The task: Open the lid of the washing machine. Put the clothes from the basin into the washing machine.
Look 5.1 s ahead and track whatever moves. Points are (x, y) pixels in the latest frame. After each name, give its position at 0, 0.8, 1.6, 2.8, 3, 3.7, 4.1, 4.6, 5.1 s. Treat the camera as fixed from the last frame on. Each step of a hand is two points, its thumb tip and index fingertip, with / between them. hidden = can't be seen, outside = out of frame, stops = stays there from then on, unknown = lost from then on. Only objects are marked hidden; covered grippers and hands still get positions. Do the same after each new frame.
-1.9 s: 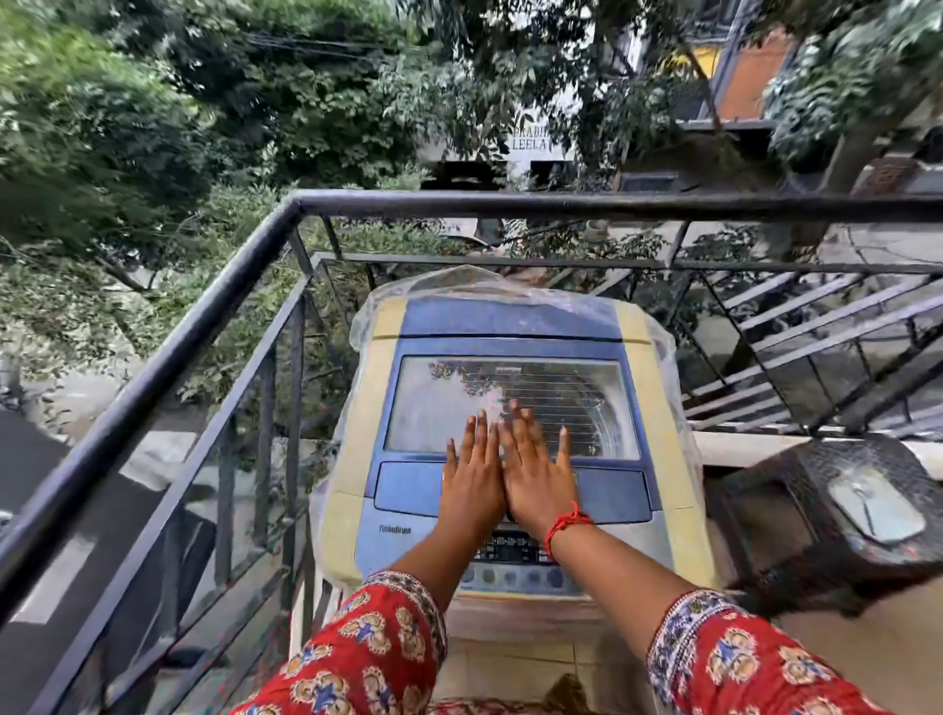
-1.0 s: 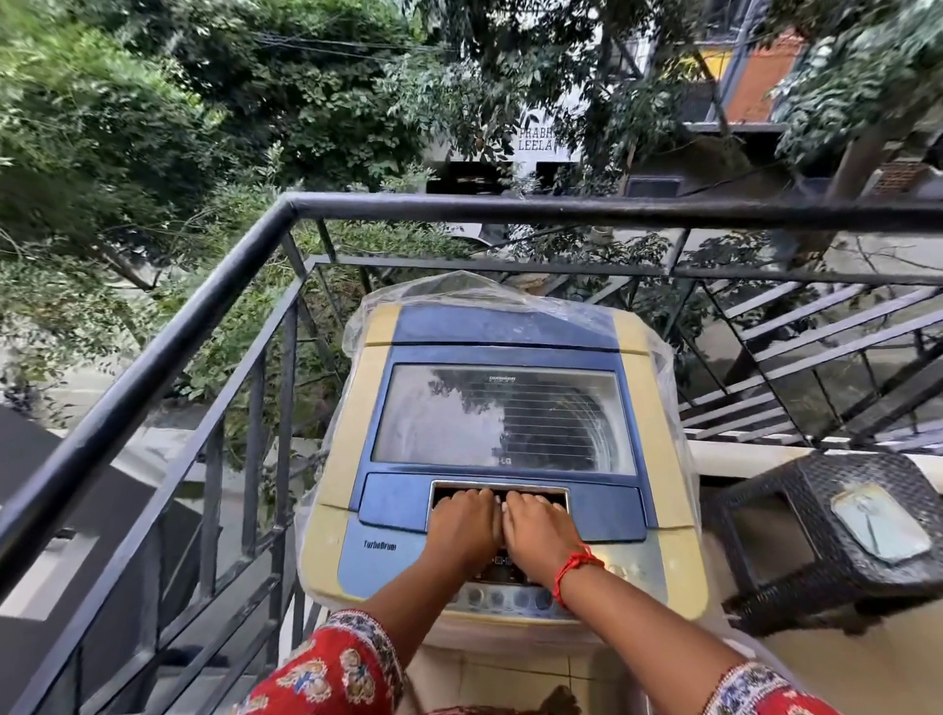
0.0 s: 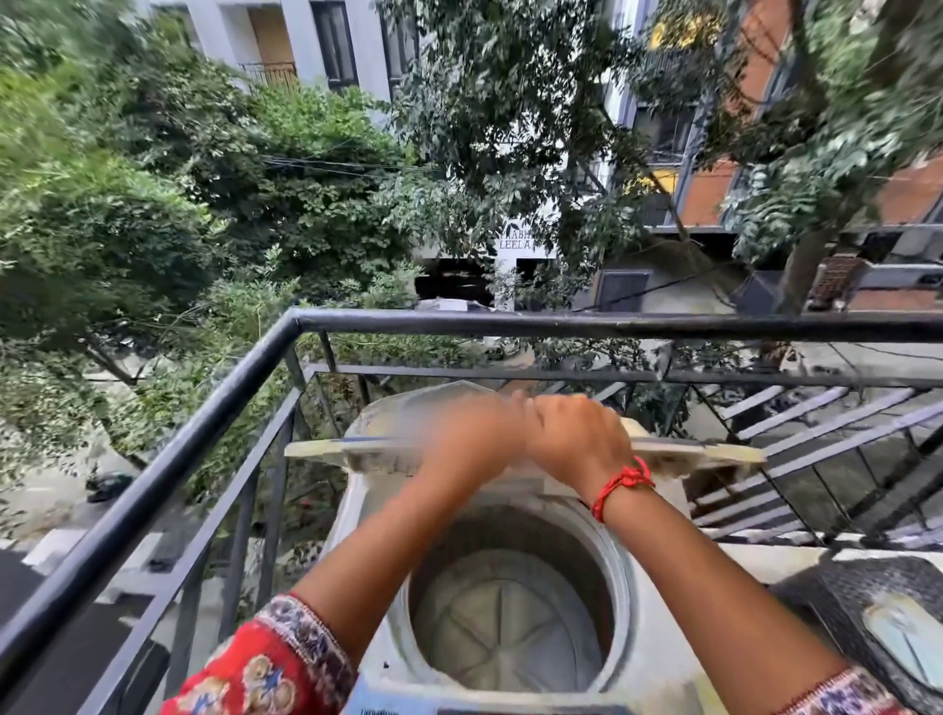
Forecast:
washing machine lid: (523, 454) (523, 412) (525, 420) (512, 396) stops
left hand: (521, 388)/(492, 420) (516, 283)/(496, 314) (513, 268)/(494, 296) (552, 306)/(552, 276) (618, 349)/(623, 319) outside outside outside outside
right hand: (529, 400)/(540, 421) (521, 289)/(536, 319) (519, 270)/(531, 294) (561, 300)/(583, 263) (627, 345)/(657, 305) outside outside outside outside

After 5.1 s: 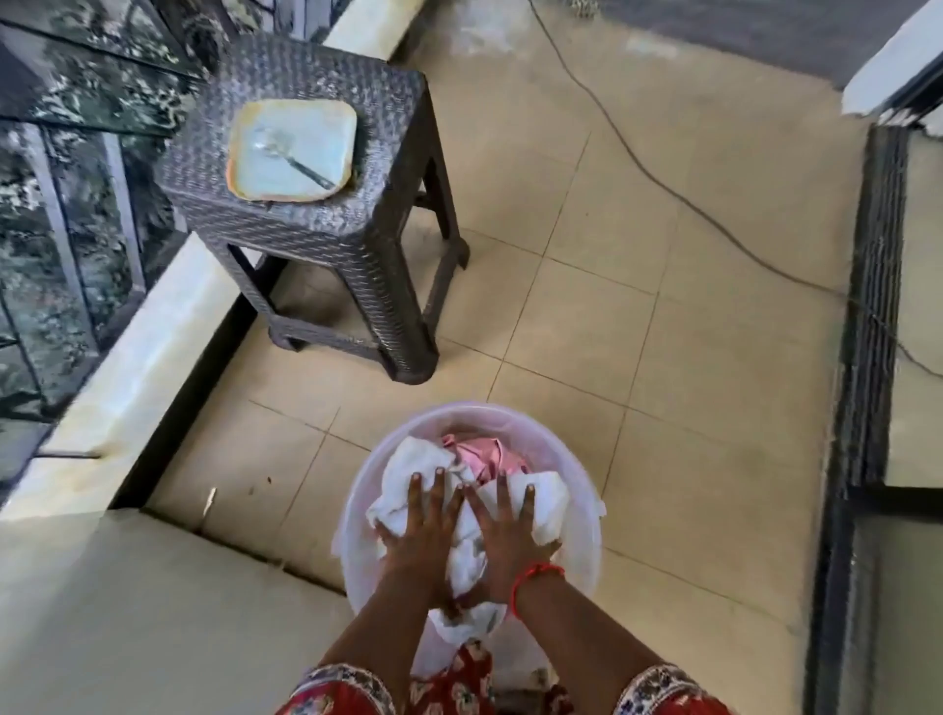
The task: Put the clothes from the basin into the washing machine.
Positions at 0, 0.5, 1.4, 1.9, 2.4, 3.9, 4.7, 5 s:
left hand: (478, 597)/(458, 484) (458, 571)/(461, 511) unknown
right hand: (441, 596)/(469, 482) (462, 581)/(467, 512) unknown

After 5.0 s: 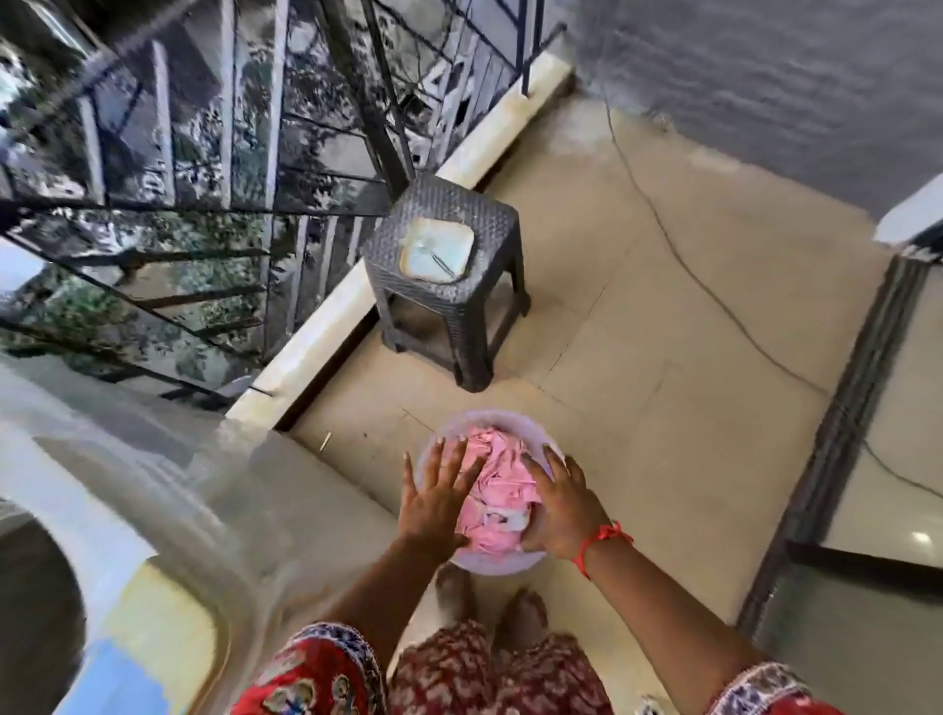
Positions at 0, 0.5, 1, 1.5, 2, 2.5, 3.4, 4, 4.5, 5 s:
pink garment: (492, 491) (492, 491) (488, 487) (485, 482) (493, 452) (391, 395) outside outside (132, 634) (93, 647)
left hand: (474, 538)/(476, 447) (477, 514)/(484, 448) (464, 506)/(485, 466) (475, 468)/(483, 464) (479, 433)/(491, 423) (303, 394)/(350, 357) outside outside outside outside
right hand: (515, 544)/(526, 452) (490, 519)/(499, 452) (495, 515)/(492, 465) (496, 502)/(486, 469) (519, 471)/(488, 423) (382, 470)/(320, 354) outside outside outside outside

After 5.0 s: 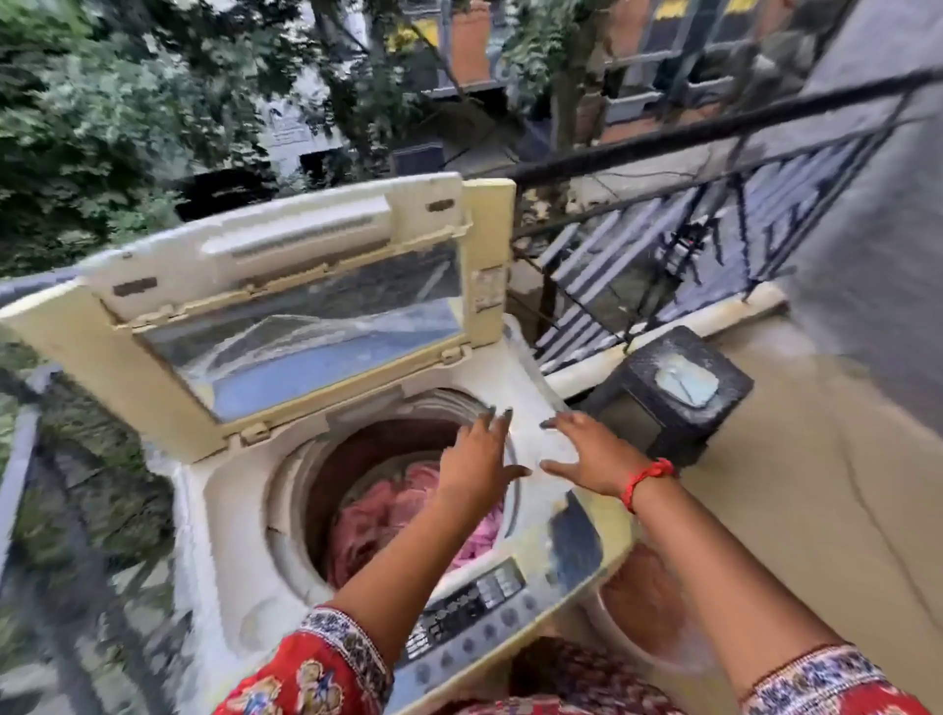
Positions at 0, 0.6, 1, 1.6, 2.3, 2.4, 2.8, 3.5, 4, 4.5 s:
rust-orange cloth: (642, 597) (642, 597) (642, 597) (642, 597) (642, 597) (642, 597) (628, 592) (639, 582) (725, 545) (889, 453)
left hand: (526, 472)/(506, 409) (786, 580)/(789, 516) (753, 595)/(748, 529) (678, 575)/(683, 537) (631, 609)/(638, 553) (632, 611)/(638, 552) (620, 601)/(631, 556) (645, 574)/(635, 543) (727, 535)/(720, 509) (877, 437)/(883, 392)
right hand: (541, 465)/(541, 425) (813, 612)/(808, 553) (813, 634)/(796, 557) (689, 575)/(690, 538) (634, 605)/(657, 564) (636, 589)/(651, 564) (621, 595)/(642, 560) (641, 572)/(647, 556) (737, 542)/(737, 509) (902, 460)/(899, 403)

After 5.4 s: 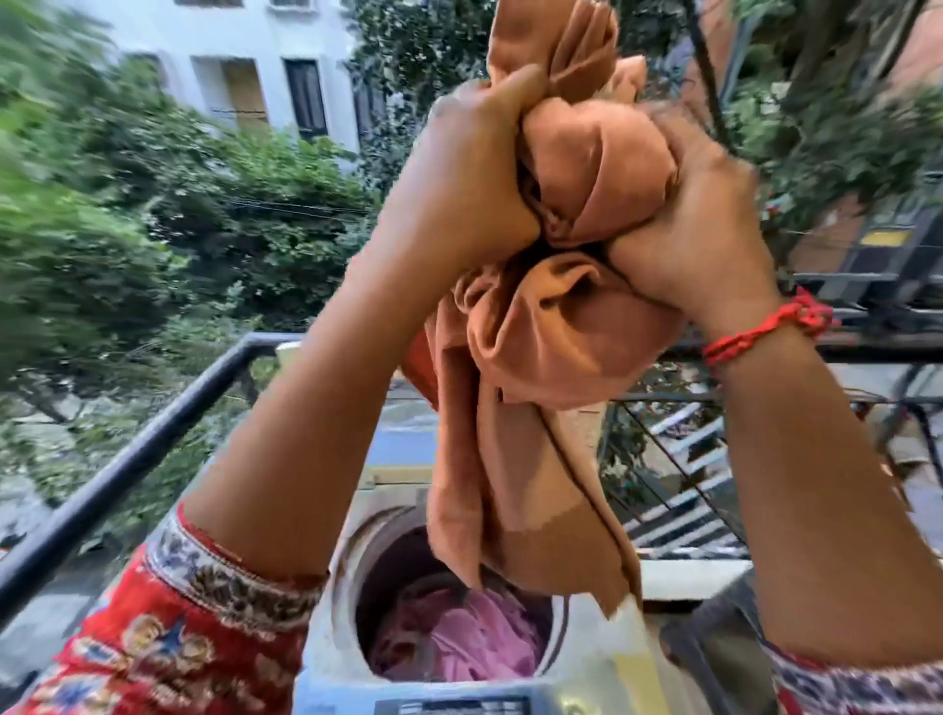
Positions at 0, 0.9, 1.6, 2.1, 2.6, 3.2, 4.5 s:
rust-orange cloth: (560, 288) (496, 539) (488, 595) (453, 579) (454, 609) (459, 611) (475, 586)
left hand: (544, 184)/(540, 133) (467, 538)/(459, 468) (447, 603)/(443, 559) (402, 558)/(394, 552) (427, 576)/(427, 527) (447, 592)/(438, 574) (428, 517)/(447, 536)
right hand: (591, 202)/(605, 134) (485, 536)/(483, 478) (512, 564)/(508, 567) (406, 546)/(394, 534) (460, 559)/(431, 526) (480, 574)/(480, 573) (489, 541)/(478, 529)

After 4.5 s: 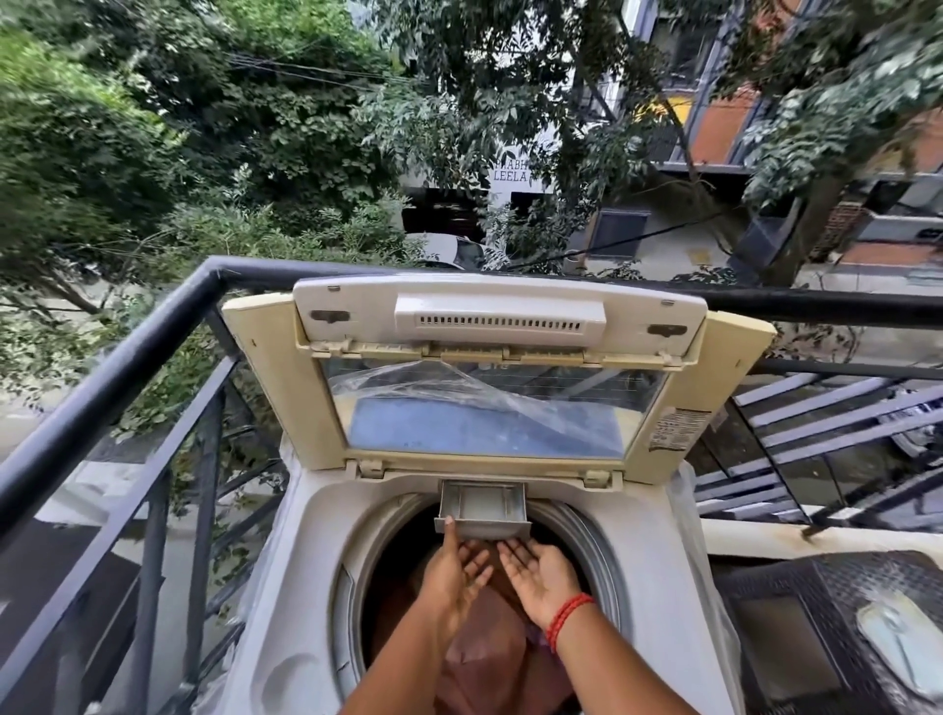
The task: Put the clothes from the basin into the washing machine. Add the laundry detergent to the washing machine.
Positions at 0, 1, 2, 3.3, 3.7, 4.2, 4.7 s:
square pale plate: (905, 643) (905, 643) (921, 646) (863, 581) (629, 577) (499, 611) (516, 601)
metal spoon: (900, 646) (900, 646) (900, 646) (852, 591) (626, 586) (494, 620) (523, 544)
left hand: (452, 519)/(475, 534) outside (882, 622)/(862, 608) (795, 559)/(778, 564) (568, 582)/(575, 581) (444, 623)/(449, 601) (459, 617)/(464, 588)
right hand: (527, 549)/(515, 534) outside (930, 692)/(937, 699) (902, 655)/(914, 666) (675, 648)/(698, 628) (499, 667)/(516, 645) (568, 579)/(552, 578)

